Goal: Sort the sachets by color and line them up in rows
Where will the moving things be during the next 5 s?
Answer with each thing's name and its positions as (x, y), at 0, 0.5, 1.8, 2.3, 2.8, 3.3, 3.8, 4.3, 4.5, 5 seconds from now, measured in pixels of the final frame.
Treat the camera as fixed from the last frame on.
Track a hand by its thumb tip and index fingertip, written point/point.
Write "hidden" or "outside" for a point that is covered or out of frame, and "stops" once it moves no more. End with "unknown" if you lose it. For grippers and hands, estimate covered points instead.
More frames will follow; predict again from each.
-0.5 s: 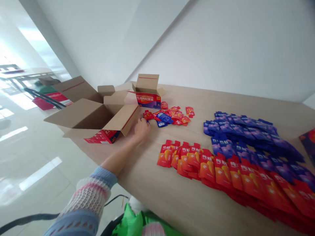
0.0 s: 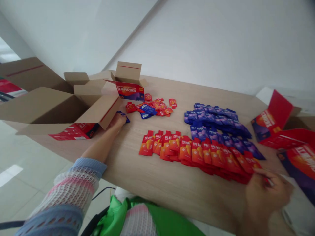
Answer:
right hand: (258, 175)/(256, 172) (258, 174)/(253, 173) (267, 177)/(269, 176) (263, 173)/(268, 170) (252, 170)/(259, 165) (219, 164)/(223, 154) (234, 166)/(222, 154) (219, 166)/(214, 154) (232, 169)/(222, 154) (235, 166)/(234, 159)

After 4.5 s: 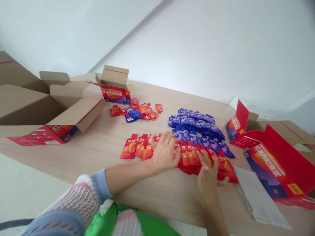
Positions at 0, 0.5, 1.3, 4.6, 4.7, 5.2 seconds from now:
blue sachet: (130, 119) (130, 119) (130, 119) (134, 120) (132, 121) (119, 118)
left hand: (175, 146)/(174, 138) (127, 117)/(133, 109) (129, 112)/(127, 109) (135, 118)/(124, 117) (138, 119)/(127, 114) (124, 122)/(119, 120)
right hand: (205, 166)/(199, 153) (208, 163)/(208, 158) (214, 158)/(212, 153) (214, 138)/(213, 133) (210, 141)/(207, 135) (185, 156)/(178, 158)

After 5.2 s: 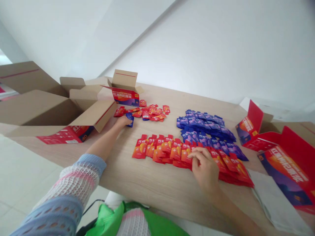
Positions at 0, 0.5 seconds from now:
blue sachet: (129, 119) (143, 122)
left hand: (134, 122)/(129, 121) (143, 116)/(137, 124)
right hand: (196, 156)/(189, 158) (176, 164)/(172, 162)

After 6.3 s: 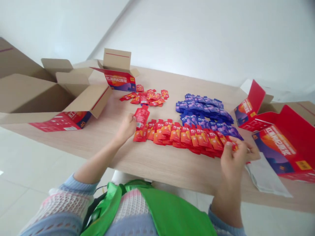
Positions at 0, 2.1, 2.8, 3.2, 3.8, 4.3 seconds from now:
red sachet: (141, 117) (141, 128) (137, 127) stops
red sachet: (128, 97) (128, 97) (128, 97) (131, 95) (127, 98) (142, 116)
left hand: (134, 117)/(137, 120) (145, 127)/(150, 125) (128, 105)/(130, 108) (131, 97)/(128, 94) (129, 102)/(125, 97) (142, 114)/(143, 114)
right hand: (227, 142)/(229, 138) (236, 154)/(245, 142) unknown

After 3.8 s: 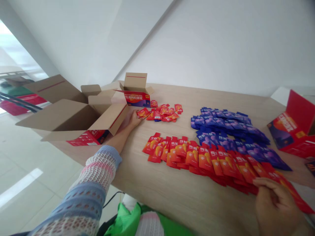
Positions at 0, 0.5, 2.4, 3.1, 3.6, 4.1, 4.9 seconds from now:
red sachet: (143, 113) (157, 136) (160, 147) stops
red sachet: (151, 117) (151, 117) (151, 117) (151, 117) (151, 112) (137, 116) (159, 131)
left hand: (144, 117)/(141, 113) (157, 133)/(157, 132) (150, 136)/(151, 134) (143, 114)/(145, 115) (154, 116)/(146, 114) (144, 116)/(140, 117) (153, 135)/(159, 127)
right hand: (263, 184)/(257, 182) (228, 164)/(223, 157) (153, 162)/(155, 160) (176, 162)/(169, 156) (181, 161)/(174, 155) (184, 165)/(176, 160) (173, 167)/(166, 161)

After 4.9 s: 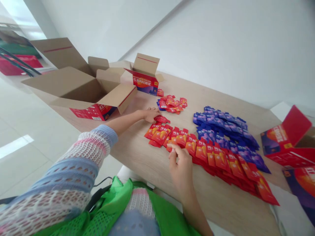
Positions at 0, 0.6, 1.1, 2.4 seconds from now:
red sachet: (162, 119) (153, 111) (161, 130) (156, 130)
left hand: (156, 122)/(162, 116) (148, 111)/(148, 115) (165, 133)/(163, 128) (158, 132)/(148, 118)
right hand: (175, 151)/(168, 146) (176, 150)/(169, 145) (180, 155)/(171, 151) (163, 152)/(165, 143)

